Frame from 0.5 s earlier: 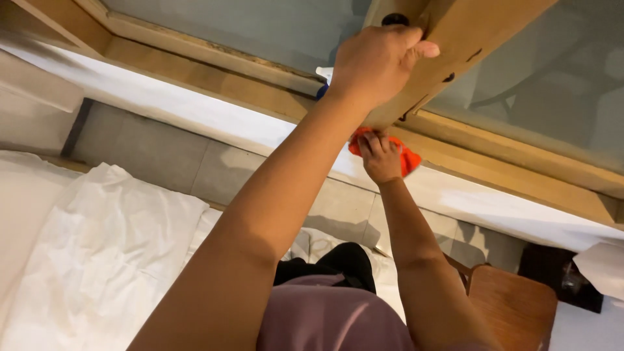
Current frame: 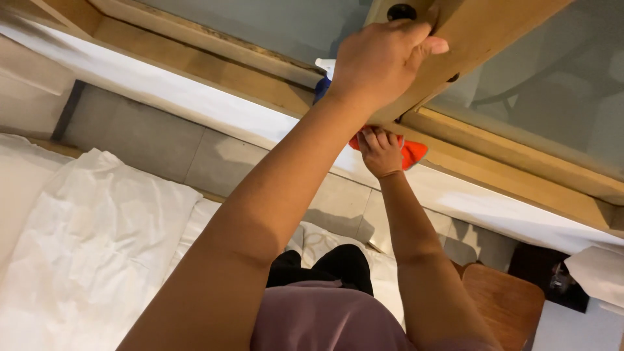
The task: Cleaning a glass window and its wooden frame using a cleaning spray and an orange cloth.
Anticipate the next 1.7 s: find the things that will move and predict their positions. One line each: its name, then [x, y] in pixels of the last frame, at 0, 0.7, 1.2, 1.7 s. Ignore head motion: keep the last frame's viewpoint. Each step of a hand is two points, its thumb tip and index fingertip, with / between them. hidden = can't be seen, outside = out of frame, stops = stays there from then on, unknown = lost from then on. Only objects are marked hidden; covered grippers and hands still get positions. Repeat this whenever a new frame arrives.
orange cloth: [402, 150] [345, 149] [276, 168] [298, 191]
blue spray bottle with white nozzle: [323, 82] [323, 82] [318, 98] [278, 202]
left hand: [438, 47]/[422, 51] [344, 114]/[339, 88] [260, 139]/[262, 130] [274, 151]/[289, 134]
right hand: [364, 138]/[362, 131] [351, 143]/[357, 124] [346, 70]/[343, 43] [357, 108]/[351, 87]

